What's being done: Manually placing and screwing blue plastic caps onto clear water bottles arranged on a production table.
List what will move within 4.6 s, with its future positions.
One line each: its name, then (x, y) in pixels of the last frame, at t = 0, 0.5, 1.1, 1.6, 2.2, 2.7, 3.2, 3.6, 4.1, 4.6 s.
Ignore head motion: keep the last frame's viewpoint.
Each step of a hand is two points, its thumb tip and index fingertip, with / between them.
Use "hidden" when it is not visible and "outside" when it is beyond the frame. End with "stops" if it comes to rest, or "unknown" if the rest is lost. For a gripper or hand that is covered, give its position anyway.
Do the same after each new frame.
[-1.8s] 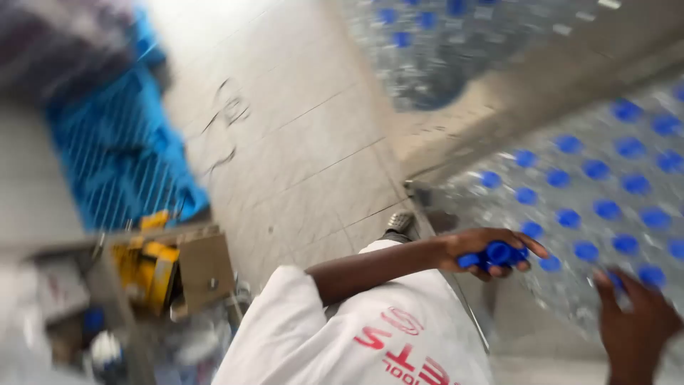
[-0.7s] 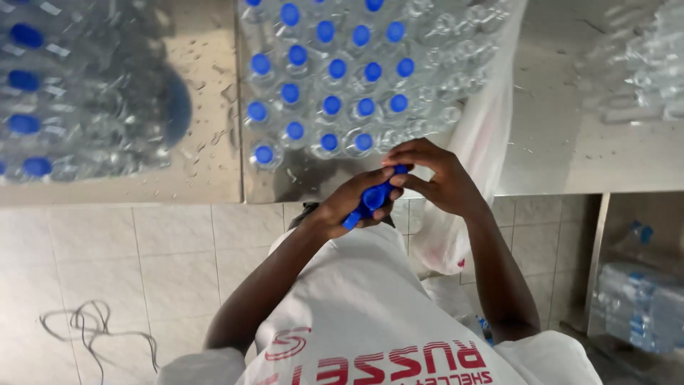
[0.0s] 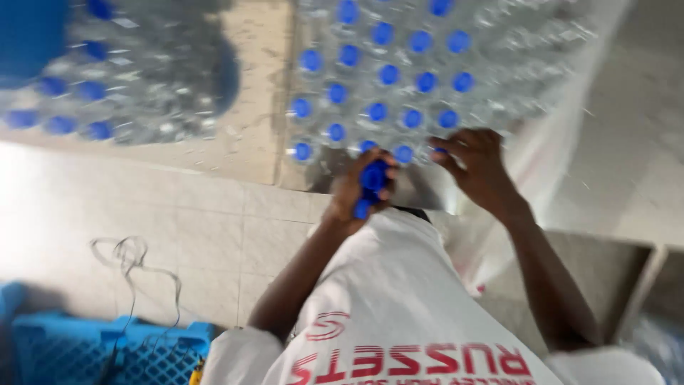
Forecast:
handful of blue caps: (371, 182) (422, 159) (427, 184) (414, 195) (415, 186) (429, 184) (441, 163) (446, 167) (434, 165) (451, 158)
blue bottle cap: (439, 153) hidden hidden (448, 142) stops
blue bottle cap: hidden hidden hidden (520, 149) (488, 140) stops
blue bottle cap: hidden hidden hidden hidden hidden hidden hidden (515, 109) (490, 95) (505, 98)
left hand: (374, 148)/(390, 161) (422, 129)/(441, 140) (435, 146)/(460, 167) (435, 164)/(444, 167) (433, 156)/(442, 161) (448, 154)/(458, 164) (453, 132)/(468, 142) (450, 133)/(467, 143) (444, 143)/(451, 142) (463, 140)/(461, 138)

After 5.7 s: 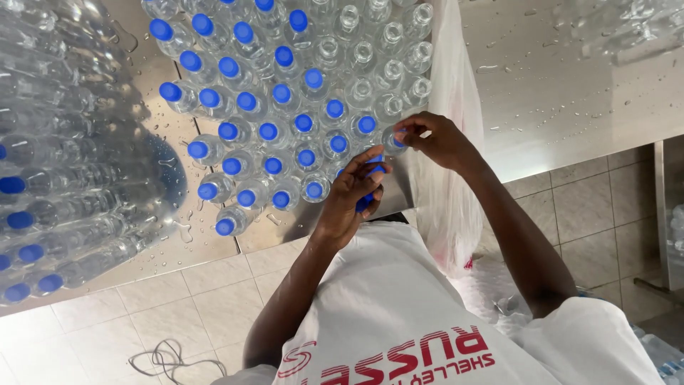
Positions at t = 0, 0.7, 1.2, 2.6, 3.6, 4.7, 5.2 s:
handful of blue caps: (368, 190) (373, 197) (351, 187) (339, 164) hidden hidden hidden
blue bottle cap: hidden (395, 187) (396, 99) (391, 111) stops
blue bottle cap: hidden hidden hidden (363, 82) (358, 84) (357, 96) (357, 96)
blue bottle cap: hidden hidden hidden hidden (322, 40) (323, 55) (323, 55)
left hand: (377, 175)/(380, 148) (395, 194)/(391, 145) (359, 169)/(363, 145) (334, 162)/(336, 142) (330, 53)/(325, 41) outside unknown
right hand: (397, 137)/(397, 126) (409, 187)/(384, 181) (389, 116)/(389, 91) (356, 94)/(355, 82) (351, 96)/(350, 83) (317, 120)/(311, 108) (358, 169)/(358, 157)

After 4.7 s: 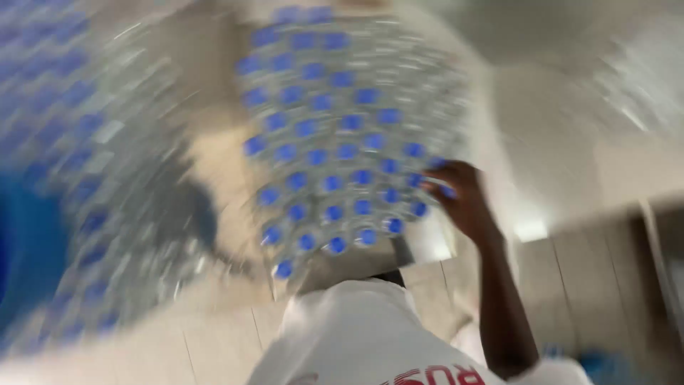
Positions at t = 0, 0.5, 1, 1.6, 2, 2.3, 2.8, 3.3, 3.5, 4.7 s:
handful of blue caps: hidden hidden hidden (3, 109) outside outside (248, 200) (366, 236) (389, 227) (429, 231)
blue bottle cap: hidden hidden hidden hidden hidden hidden hidden (386, 218) (435, 220) (528, 204)
right hand: (430, 191)/(428, 180) (449, 248)/(452, 237) (452, 246)/(454, 233) (440, 252)/(443, 238) (437, 256)/(439, 240) (425, 255)/(427, 238) (340, 219)/(339, 200) (386, 226)/(396, 209) (437, 220)/(439, 205) (491, 211)/(497, 196)

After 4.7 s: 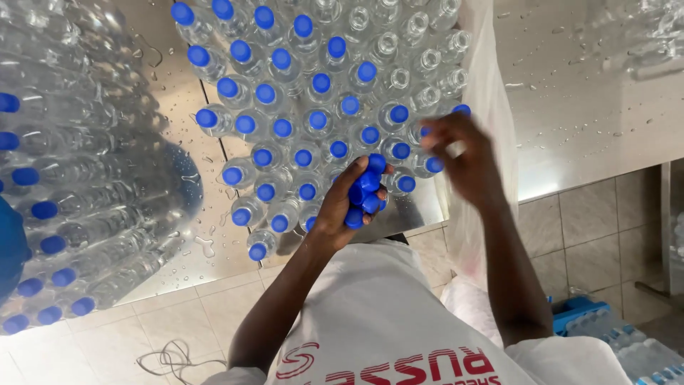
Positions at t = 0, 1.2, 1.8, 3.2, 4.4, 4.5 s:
handful of blue caps: (366, 190) (373, 186) (370, 188) (377, 169) (360, 164) (361, 163)
blue bottle cap: (425, 132) (432, 93) stops
blue bottle cap: hidden hidden hidden (409, 107) (401, 74) (401, 74)
left hand: (364, 158)/(381, 167) (378, 153)/(382, 159) (368, 153)/(383, 163) (365, 142)/(378, 152) (358, 145)/(359, 145) (360, 143)/(360, 145)
right hand: (422, 139)/(422, 121) (416, 127)/(411, 107) (454, 83)/(457, 65) (405, 136)/(399, 105) (386, 164)/(382, 147) (391, 159)/(386, 140)

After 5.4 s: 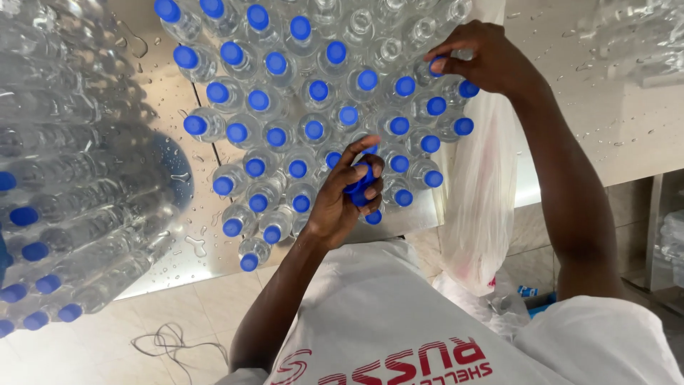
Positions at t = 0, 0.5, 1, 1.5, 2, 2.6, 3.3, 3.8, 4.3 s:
handful of blue caps: (362, 184) (381, 180) (386, 186) (371, 187) (368, 175) (349, 177) (351, 178) (356, 170) (337, 180)
blue bottle cap: hidden (389, 162) (448, 108) (464, 51) (472, 43) stops
blue bottle cap: hidden hidden hidden hidden hidden (396, 83) (389, 50) stops
blue bottle cap: hidden hidden hidden hidden hidden hidden hidden (363, 152) (429, 23)
left hand: (366, 170)/(374, 143) (383, 163)/(397, 140) (392, 166)/(408, 145) (378, 172)/(390, 145) (376, 155)/(368, 159) (350, 153)/(364, 142) (344, 153)/(368, 139) (345, 137)/(365, 121) (342, 197)/(334, 156)
right hand: (429, 72)/(423, 60) (395, 178)/(381, 146) (439, 129)/(446, 101) (462, 47)/(462, 37) (455, 58)/(464, 38) (388, 99)/(389, 73) (383, 45)/(385, 41) (349, 171)/(346, 134) (412, 41)/(417, 18)

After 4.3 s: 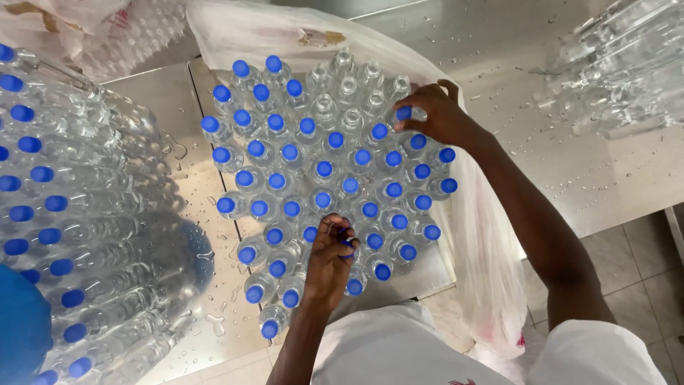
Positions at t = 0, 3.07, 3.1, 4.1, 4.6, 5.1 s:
handful of blue caps: hidden outside outside (336, 241) (301, 221) (289, 234)
blue bottle cap: hidden hidden hidden (340, 138) (348, 109) (343, 117)
left hand: (351, 256)/(341, 221) outside outside (329, 221)/(342, 200) (287, 213)/(292, 197) (275, 223)/(283, 210)

